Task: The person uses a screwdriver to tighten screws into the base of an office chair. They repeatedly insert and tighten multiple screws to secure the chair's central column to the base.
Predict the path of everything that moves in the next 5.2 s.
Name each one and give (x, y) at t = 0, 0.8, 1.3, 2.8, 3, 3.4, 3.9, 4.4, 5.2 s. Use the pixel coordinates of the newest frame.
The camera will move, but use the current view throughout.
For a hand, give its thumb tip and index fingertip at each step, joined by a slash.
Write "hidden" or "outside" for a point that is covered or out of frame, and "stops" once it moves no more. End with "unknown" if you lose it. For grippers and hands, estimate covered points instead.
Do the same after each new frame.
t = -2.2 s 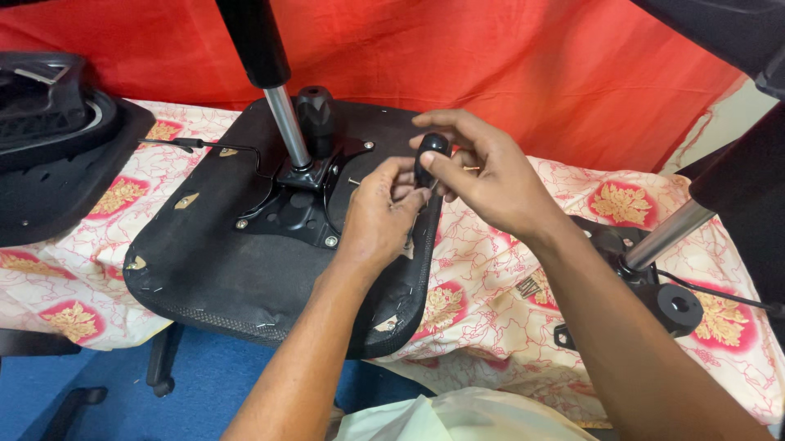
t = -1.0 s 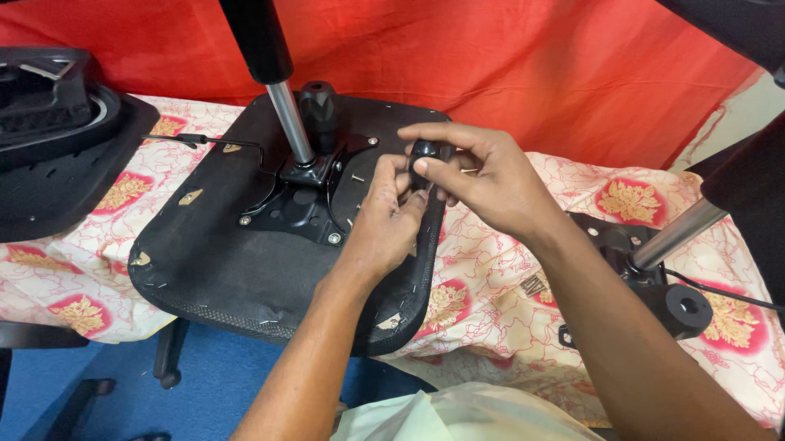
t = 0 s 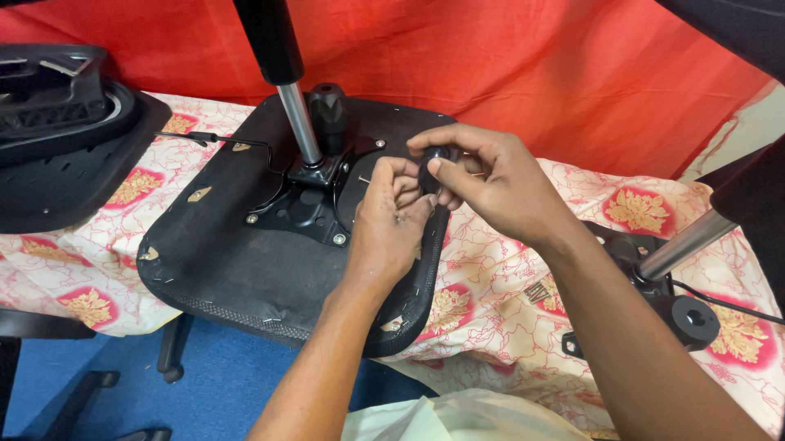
left hand: (432, 198)/(420, 174) (434, 198)/(417, 164) (437, 199)/(414, 168) (433, 196)/(411, 169) (434, 194)/(409, 159) (436, 192)/(418, 159) stops
right hand: (431, 170)/(416, 150) (411, 181)/(418, 154) (416, 184)/(418, 160) (419, 185)/(421, 161) (423, 180)/(415, 150) (429, 177)/(430, 140) (427, 175)/(428, 138) (421, 175)/(430, 147) (428, 173)/(426, 135)

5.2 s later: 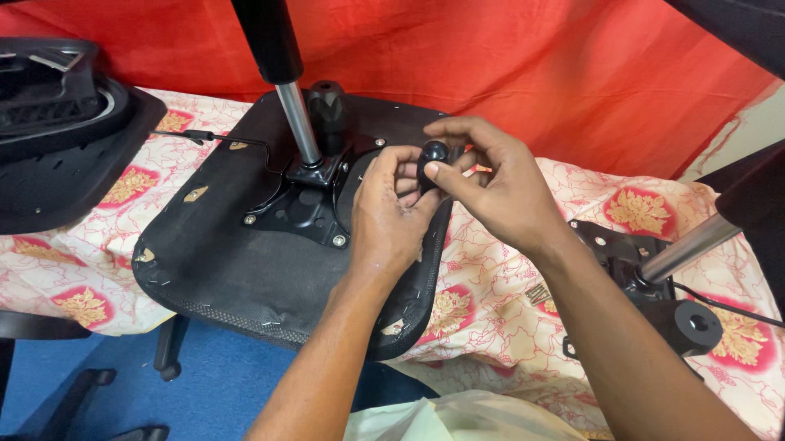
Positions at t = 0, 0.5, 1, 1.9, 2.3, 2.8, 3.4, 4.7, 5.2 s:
black-handled screwdriver: (429, 168) (438, 158) (440, 158) (435, 168) (432, 170) (421, 172) (417, 174) (444, 161) (435, 176)
left hand: (442, 191)/(423, 157) (448, 186)/(423, 160) (448, 186)/(422, 160) (445, 198)/(431, 164) (439, 193)/(418, 157) (428, 195)/(416, 169) (423, 201)/(406, 171) (460, 196)/(434, 159) (443, 206)/(428, 169)
right hand: (431, 174)/(429, 135) (434, 169)/(439, 140) (433, 169)/(436, 139) (427, 178)/(434, 149) (418, 177)/(431, 152) (405, 182)/(423, 159) (409, 186)/(405, 152) (442, 174)/(450, 147) (421, 163)/(442, 155)

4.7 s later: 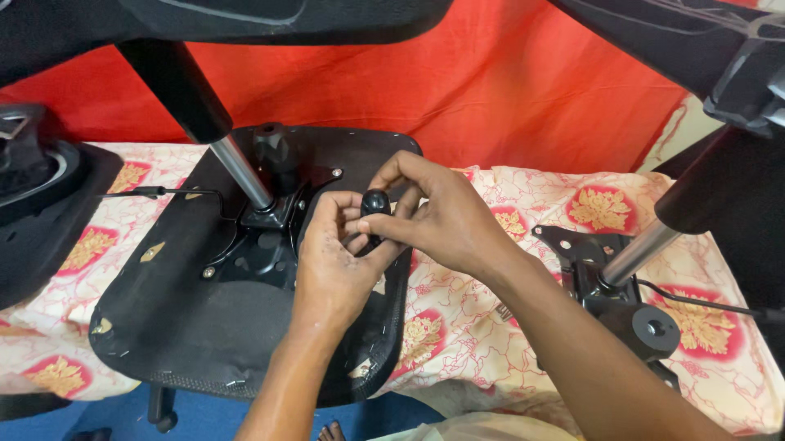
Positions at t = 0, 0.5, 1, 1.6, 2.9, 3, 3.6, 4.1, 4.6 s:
black-handled screwdriver: (375, 211) (370, 224) (374, 215) (373, 212) (328, 205) (327, 202) (336, 191) (308, 205) (289, 219)
left hand: (397, 242)/(368, 207) (384, 251)/(366, 214) (379, 247)/(371, 215) (369, 243)/(372, 211) (305, 224)/(314, 210) (306, 226)/(312, 211) (352, 204)/(348, 185) (328, 207)/(319, 199) (313, 218)/(307, 213)
right hand: (369, 229)/(378, 196) (349, 217)/(374, 203) (353, 224)/(384, 211) (348, 225)/(368, 203) (323, 205)/(323, 180) (323, 204)/(321, 174) (375, 198)/(375, 167) (497, 309)/(518, 293) (489, 316)/(502, 301)

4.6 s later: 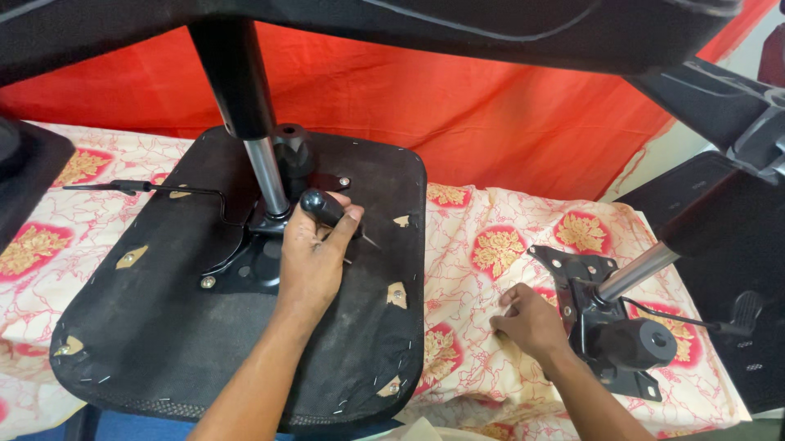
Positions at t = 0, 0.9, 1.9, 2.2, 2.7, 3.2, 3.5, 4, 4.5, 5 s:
black-handled screwdriver: (332, 214) (214, 292) (195, 325) (187, 325) (164, 304) (152, 315) (191, 318) (139, 323) (112, 308) (127, 299)
black office chair seat with column and base: (260, 263) (277, 267) (302, 256) (305, 254) (291, 255) (282, 261) (280, 257) (281, 274) (273, 281) (290, 280)
left hand: (358, 215)/(350, 210) (194, 242)/(203, 255) (162, 294)/(166, 321) (152, 289)/(162, 313) (139, 262)/(152, 281) (132, 272)/(140, 289) (183, 272)/(185, 295) (140, 270)/(120, 297) (130, 245)/(122, 270) (144, 242)/(89, 260)
right hand: (494, 323)/(505, 309) (422, 203)/(425, 204) (394, 150)/(419, 146) (400, 153)/(425, 155) (411, 163)/(433, 164) (419, 185)/(435, 178) (420, 189)/(435, 182) (440, 225)/(456, 216) (448, 269)/(472, 250) (438, 261)/(450, 235)

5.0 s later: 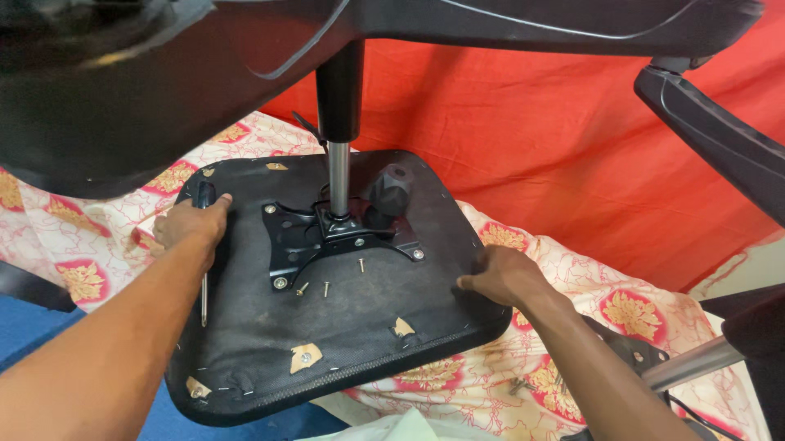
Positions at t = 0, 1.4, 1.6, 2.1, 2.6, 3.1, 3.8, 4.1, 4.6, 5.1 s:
black-handled screwdriver: (205, 239) (345, 268) (345, 267) (349, 265) (344, 265) (347, 263) (413, 252) (421, 255) stops
left hand: (231, 198)/(189, 200) (367, 249)/(359, 233) (364, 249)/(356, 231) (369, 251)/(362, 231) (365, 252)/(358, 234) (369, 251)/(360, 234) (432, 247)/(399, 198) (438, 258)/(397, 201) (437, 266)/(400, 206) (436, 268)/(402, 210)
right hand: (465, 285)/(484, 266) (408, 328)/(400, 318) (406, 335)/(398, 327) (402, 345)/(406, 331) (399, 344)/(393, 327) (398, 343)/(401, 330) (451, 215)/(432, 190) (429, 240)/(420, 206) (428, 248)/(422, 214) (428, 251)/(422, 216)

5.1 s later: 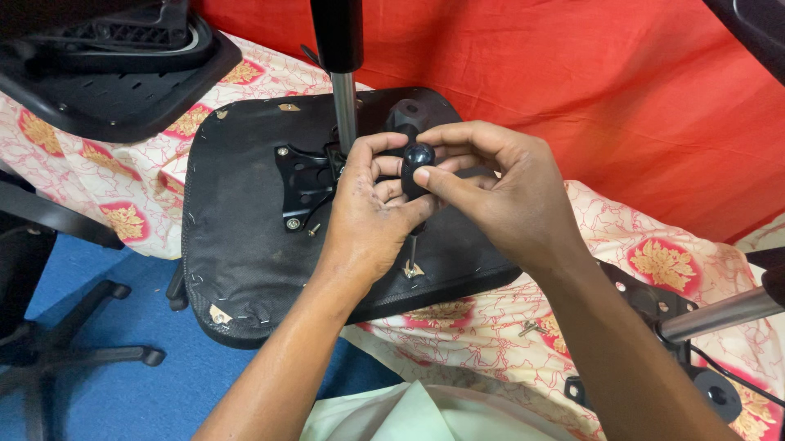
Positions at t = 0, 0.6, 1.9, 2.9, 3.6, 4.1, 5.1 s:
black-handled screwdriver: (416, 191) (417, 194) (459, 194) (424, 195) (422, 199) (426, 202) (428, 205)
left hand: (439, 203)/(406, 141) (440, 204)/(411, 143) (469, 210)/(445, 145) (421, 213)/(431, 163) (400, 278)/(404, 264) (406, 278)/(409, 262) (406, 278)/(409, 263)
right hand: (425, 180)/(422, 143) (426, 182)/(423, 144) (477, 186)/(461, 148) (431, 170)/(431, 135) (439, 174)/(436, 142) (439, 181)/(434, 146) (438, 191)/(435, 157)

